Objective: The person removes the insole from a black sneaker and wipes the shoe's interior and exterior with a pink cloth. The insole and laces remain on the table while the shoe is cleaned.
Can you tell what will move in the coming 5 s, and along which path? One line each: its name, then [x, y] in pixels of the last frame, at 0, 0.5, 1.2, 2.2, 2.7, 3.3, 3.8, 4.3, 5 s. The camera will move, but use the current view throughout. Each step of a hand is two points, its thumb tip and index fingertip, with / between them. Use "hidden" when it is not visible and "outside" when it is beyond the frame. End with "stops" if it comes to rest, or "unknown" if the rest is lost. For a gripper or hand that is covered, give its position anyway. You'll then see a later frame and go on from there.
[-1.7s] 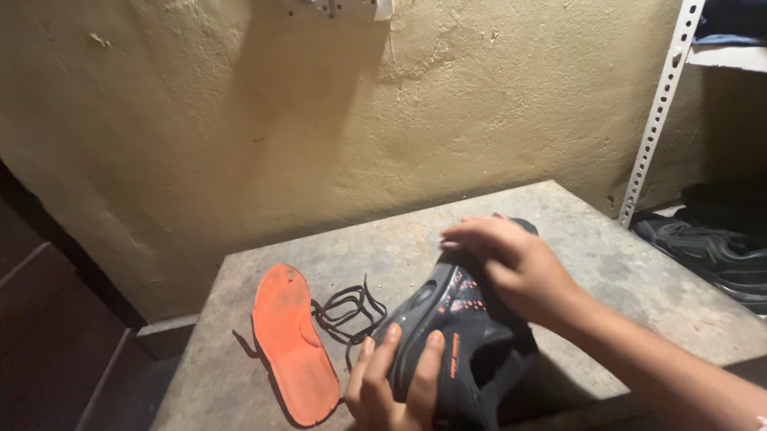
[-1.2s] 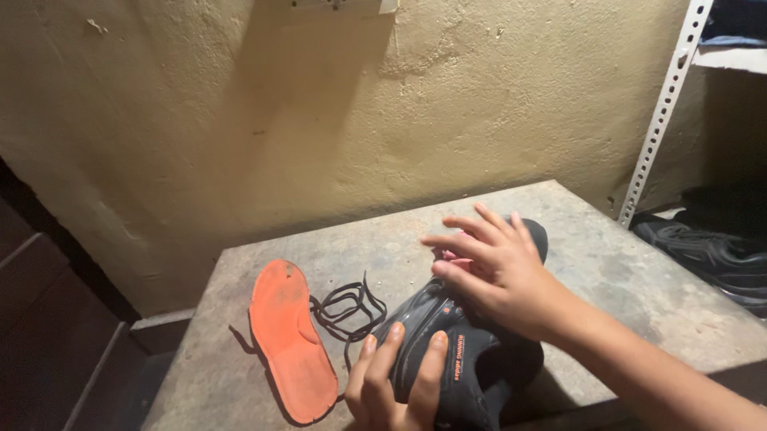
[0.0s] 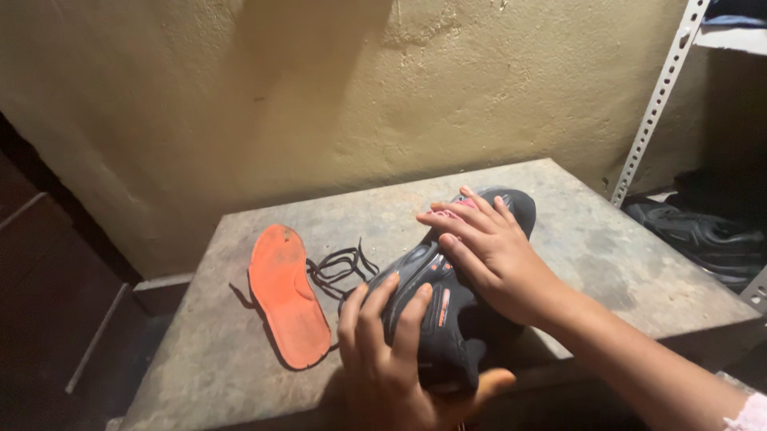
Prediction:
black sneaker: [446, 287] [462, 282] [456, 268] [469, 267] [466, 268] [468, 273] [468, 271] [470, 269] [480, 267]
pink cloth: [458, 212] [456, 214] [483, 203] [505, 204] [471, 224] [464, 239] [468, 237] [475, 233] [542, 227]
left hand: [499, 371]/[425, 295] [458, 313]/[406, 256] [444, 306]/[420, 247] [435, 310]/[421, 241] [428, 306]/[423, 244] stops
right hand: [451, 245]/[428, 221] [452, 238]/[433, 217] [475, 193]/[466, 197] [491, 224]/[488, 198] [476, 235]/[473, 229] [491, 265]/[472, 249] [466, 257]/[466, 254] [477, 251]/[469, 237] [547, 227]/[527, 207]

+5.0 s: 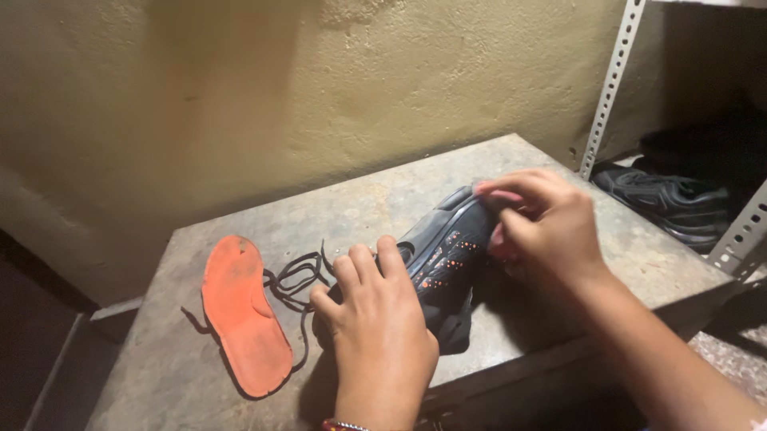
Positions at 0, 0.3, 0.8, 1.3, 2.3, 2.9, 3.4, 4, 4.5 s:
black sneaker: [439, 266] [434, 271] [437, 269] [438, 271] [420, 268] [417, 277] [411, 292] stops
pink cloth: [501, 215] [492, 211] [513, 223] [522, 231] [443, 223] [500, 201] [434, 258] [515, 190] [457, 223]
left hand: [393, 311]/[382, 248] [398, 321]/[379, 242] [399, 328]/[380, 244] [405, 326]/[379, 237] [370, 248]/[367, 224] [404, 289]/[383, 279] [402, 300]/[381, 283] [403, 301]/[387, 283] [406, 299]/[394, 285]
right hand: [506, 215]/[484, 196] [492, 227]/[473, 197] [508, 189]/[499, 179] [527, 200]/[513, 220] [447, 241]/[441, 216] [517, 207]/[501, 177] [456, 286]/[427, 242] [519, 151]/[506, 164] [443, 199]/[434, 193]

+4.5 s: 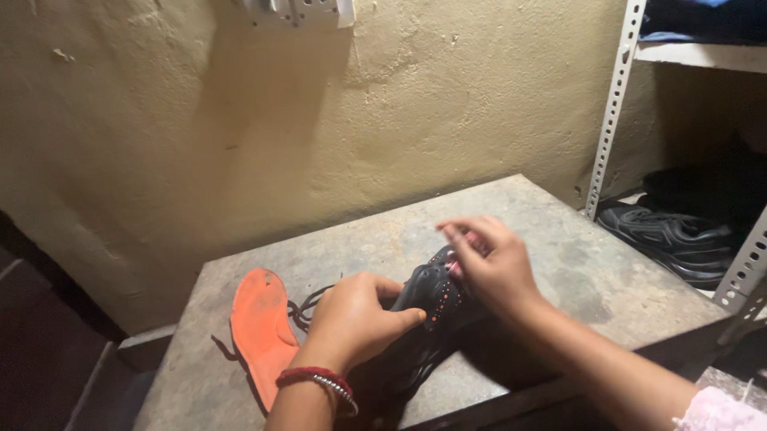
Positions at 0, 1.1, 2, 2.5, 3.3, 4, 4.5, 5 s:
black sneaker: [429, 309] [439, 303] [442, 304] [443, 300] [440, 297] [427, 299] [430, 296] [416, 314]
pink cloth: [465, 251] [466, 266] [509, 261] [504, 212] [467, 205] [428, 198] [445, 244] [388, 298]
left hand: [420, 318]/[409, 306] [422, 322]/[409, 309] [424, 321]/[413, 306] [423, 317]/[414, 301] [422, 319]/[409, 299] [417, 351]/[330, 267] [413, 356]/[348, 286] [411, 354]/[350, 293]
right hand: [452, 230]/[444, 225] [471, 278]/[465, 259] [508, 279]/[495, 255] [498, 227]/[489, 215] [505, 225]/[495, 223] [438, 216]/[414, 181] [454, 255]/[473, 241] [394, 308]/[423, 298]

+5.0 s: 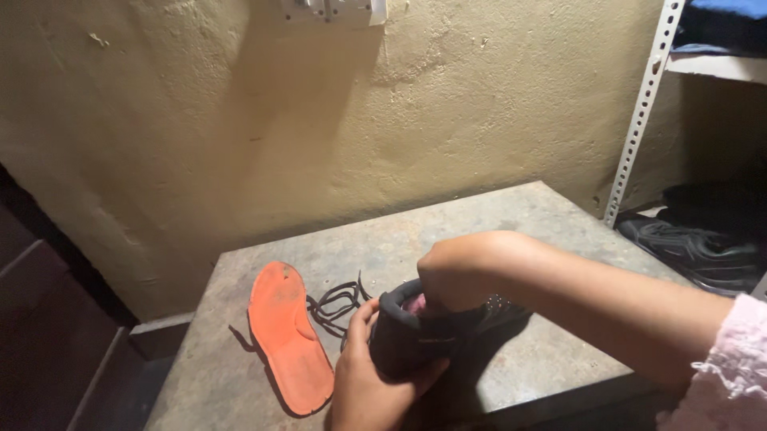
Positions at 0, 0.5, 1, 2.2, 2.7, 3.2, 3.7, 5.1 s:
black sneaker: [446, 323] [458, 308] [459, 310] [449, 319] [459, 308] [458, 308] [458, 303] [474, 300]
pink cloth: [416, 304] [502, 248] [534, 239] [543, 299] [546, 235] [533, 228] [548, 231] [481, 247]
left hand: [440, 364]/[378, 296] [442, 367]/[381, 296] [441, 368]/[384, 298] [440, 371]/[383, 300] [439, 368]/[382, 298] [438, 370]/[385, 300] [437, 369]/[382, 299] [510, 340]/[484, 330]
right hand: [423, 315]/[451, 307] [504, 226]/[493, 219] [584, 246]/[585, 231] [495, 283]/[481, 276] [557, 203]/[535, 196] [522, 227]/[513, 216] [544, 234]/[544, 231] [479, 244]/[463, 259]

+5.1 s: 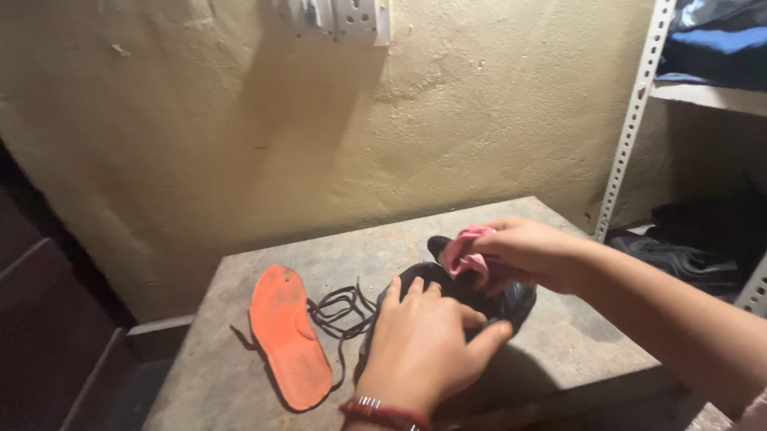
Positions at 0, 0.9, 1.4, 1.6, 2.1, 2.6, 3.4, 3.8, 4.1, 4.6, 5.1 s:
black sneaker: [461, 302] [463, 308] [453, 296] [461, 293] [455, 297] [439, 301] [434, 308] [428, 312] [440, 302] [457, 299] [445, 308]
pink cloth: [469, 253] [452, 244] [473, 257] [545, 247] [549, 231] [455, 309] [462, 270] [434, 275] [417, 300] [423, 296] [449, 292]
left hand: [494, 339]/[471, 330] [484, 337]/[417, 240] [469, 322]/[422, 259] [458, 299]/[437, 261] [445, 334]/[362, 238] [398, 312]/[377, 340] [389, 301]/[406, 307] [390, 305]/[406, 308] [394, 312]/[406, 312] [398, 319]/[408, 315] [401, 318]/[412, 320]
right hand: [467, 249]/[452, 263] [456, 244]/[440, 247] [499, 261]/[479, 248] [544, 247]/[532, 226] [557, 240]/[554, 213] [476, 337]/[456, 310] [448, 299]/[432, 266] [447, 309]/[424, 267] [464, 326]/[429, 285] [437, 363]/[425, 319] [496, 336]/[465, 295]

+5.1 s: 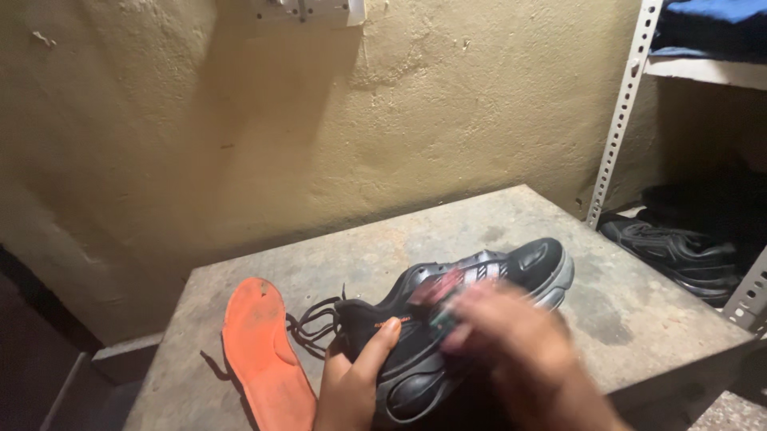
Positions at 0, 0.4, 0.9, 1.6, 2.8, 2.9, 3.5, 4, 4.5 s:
black sneaker: [441, 314] [444, 317] [441, 317] [459, 300] [470, 310] [459, 313] [458, 314] [462, 317] [459, 326]
pink cloth: [446, 299] [483, 311] [502, 266] [418, 341] [453, 294] [454, 293] [448, 298] [535, 240] [478, 279]
left hand: [393, 327]/[404, 328] [393, 325]/[406, 327] [390, 321]/[402, 324] [384, 325]/[398, 323] [430, 262]/[407, 276] [418, 262]/[405, 294] [420, 263]/[410, 289] [416, 272]/[406, 295] [418, 280]/[409, 296]
right hand: [501, 348]/[466, 304] [515, 365]/[480, 306] [523, 304]/[505, 266] [433, 387]/[422, 298] [480, 332]/[459, 283] [479, 299]/[459, 270] [455, 296]/[447, 275] [508, 252]/[505, 248] [510, 279]/[485, 257]

